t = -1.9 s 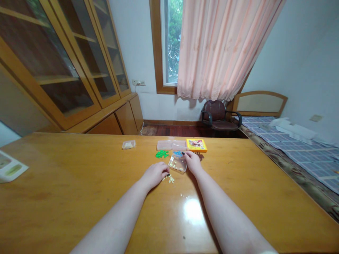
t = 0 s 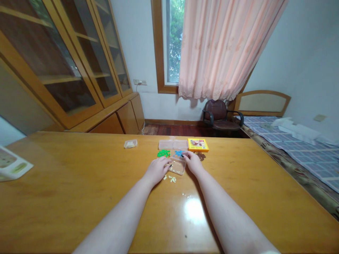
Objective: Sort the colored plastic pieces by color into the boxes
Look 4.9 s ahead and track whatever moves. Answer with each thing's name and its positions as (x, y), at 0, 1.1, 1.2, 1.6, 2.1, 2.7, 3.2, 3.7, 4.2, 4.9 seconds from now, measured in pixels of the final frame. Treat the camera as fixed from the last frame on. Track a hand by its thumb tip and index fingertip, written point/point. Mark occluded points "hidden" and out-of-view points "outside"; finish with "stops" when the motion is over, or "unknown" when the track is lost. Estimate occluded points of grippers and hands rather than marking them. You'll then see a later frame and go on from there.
left hand: (169, 166)/(172, 164) (163, 175)/(163, 177) (166, 171)/(166, 173) (166, 165)/(166, 165) (164, 180)/(162, 179) (164, 178)/(164, 179) (163, 180)/(163, 182) (165, 183)/(165, 181) (162, 183)/(162, 180) (164, 186)/(164, 184)
right hand: (184, 156)/(181, 155) (185, 155)/(182, 153) (184, 155)/(181, 152) (181, 159)/(179, 159) (170, 180)/(172, 178) (170, 177)/(173, 178) (173, 176)/(173, 177) (178, 164)/(176, 164) (176, 182)/(174, 178) (178, 181)/(177, 181)

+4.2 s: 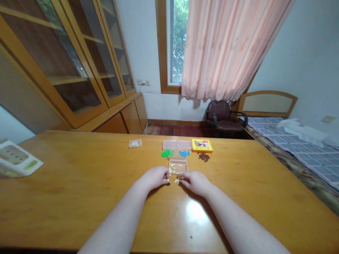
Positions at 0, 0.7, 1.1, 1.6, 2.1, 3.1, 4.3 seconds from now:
left hand: (167, 183)/(167, 180) (168, 186)/(168, 184) (171, 179)/(170, 176) (177, 185)/(178, 184) (177, 186)/(177, 186) (170, 169)/(169, 171) (166, 182)/(166, 180)
right hand: (181, 182)/(178, 179) (183, 181)/(181, 181) (188, 178)/(186, 178) (193, 178)/(189, 177) (193, 177)/(191, 178) (191, 180)/(190, 182) (186, 180)/(185, 181)

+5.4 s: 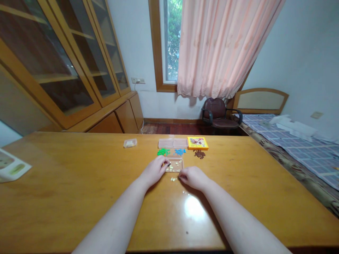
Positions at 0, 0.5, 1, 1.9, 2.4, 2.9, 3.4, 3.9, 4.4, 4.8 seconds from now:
cream plastic pieces: (173, 179) (173, 179) (173, 180) (173, 179) (174, 167) (174, 167) (174, 167) (174, 168) (172, 169) (171, 170)
left hand: (167, 166)/(169, 165) (171, 181)/(171, 179) (169, 178)/(169, 180) (171, 177)/(170, 179) (169, 168)/(170, 169) (167, 161)/(166, 148) (171, 173)/(163, 148) (170, 171)/(172, 158) (176, 176)/(176, 161) (175, 175)/(175, 162)
right hand: (181, 178)/(180, 179) (183, 170)/(181, 163) (178, 181)/(176, 182) (180, 172)/(179, 173) (175, 183)/(172, 181) (181, 167)/(180, 167) (180, 171)/(185, 151) (181, 173)/(179, 158) (179, 176)/(176, 162) (179, 175)/(174, 163)

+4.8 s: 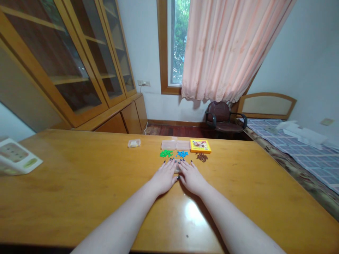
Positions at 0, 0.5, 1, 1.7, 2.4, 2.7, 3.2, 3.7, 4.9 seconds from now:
clear plastic hinged box: (177, 167) (168, 171) (147, 159) (149, 144) stops
clear plastic hinged box: (168, 145) (168, 145) (168, 145) (168, 145) (167, 142) (180, 171) (179, 172) (179, 172) (177, 167)
cream plastic pieces: (173, 171) (171, 172) (160, 160) (148, 146) stops
pile of green plastic pieces: (166, 154) (166, 154) (166, 154) (166, 154) (166, 154) (166, 154) (169, 153) (161, 165) (154, 176)
left hand: (177, 176)/(177, 164) (175, 187)/(172, 172) (160, 167)/(153, 156) (166, 143)/(163, 138) (166, 147)/(166, 136) (176, 176)/(178, 163) (169, 156)/(172, 148) (167, 170)/(171, 160) (157, 177)/(162, 165)
right hand: (181, 177)/(176, 165) (187, 166)/(183, 168) (186, 168)/(183, 173) (186, 168)/(183, 173) (189, 165)/(184, 170) (194, 162)/(189, 161) (184, 170)/(181, 163) (183, 172)/(181, 163) (180, 174)/(177, 164)

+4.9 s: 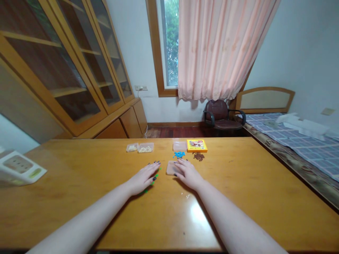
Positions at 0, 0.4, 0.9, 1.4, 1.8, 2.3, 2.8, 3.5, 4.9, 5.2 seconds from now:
clear plastic hinged box: (174, 168) (174, 168) (180, 159) (173, 168) stops
pile of green plastic pieces: (152, 179) (153, 180) (163, 186) (175, 194) (172, 194) stops
left hand: (155, 179)/(160, 167) (157, 187)/(159, 168) (175, 198)/(181, 182) (175, 191)/(182, 186) (172, 175)/(170, 157) (173, 171)/(172, 161) (173, 171)/(173, 161) (174, 169)/(167, 154) (169, 172)/(169, 156) (169, 172)/(168, 158)
right hand: (177, 174)/(174, 165) (179, 175)/(176, 164) (182, 165)/(183, 156) (179, 174)/(176, 163) (178, 172)/(175, 163) (178, 170)/(178, 164) (177, 167)/(181, 161) (180, 165)/(183, 159) (178, 173)/(181, 153) (178, 172)/(181, 155)

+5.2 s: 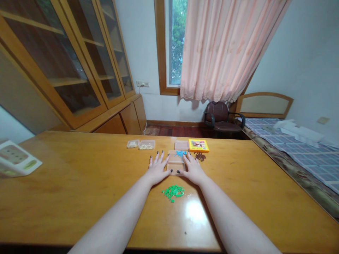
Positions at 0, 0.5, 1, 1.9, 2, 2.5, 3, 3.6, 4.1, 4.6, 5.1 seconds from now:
left hand: (171, 171)/(170, 156) (170, 170)/(170, 156) (169, 168)/(169, 154) (163, 192)/(165, 187) (162, 196)/(164, 189) (163, 192)/(165, 189) (168, 174)/(168, 175) (167, 176)/(166, 176) (169, 175)/(169, 176) (188, 220)/(193, 193) (180, 193)/(188, 182)
right hand: (179, 171)/(183, 154) (179, 171)/(182, 154) (183, 167)/(184, 152) (180, 187)/(176, 187) (180, 187)/(177, 187) (180, 184)/(180, 186) (179, 184)/(180, 186) (179, 183)/(180, 185) (180, 175)/(180, 176) (184, 166)/(184, 168) (183, 168)/(182, 165)

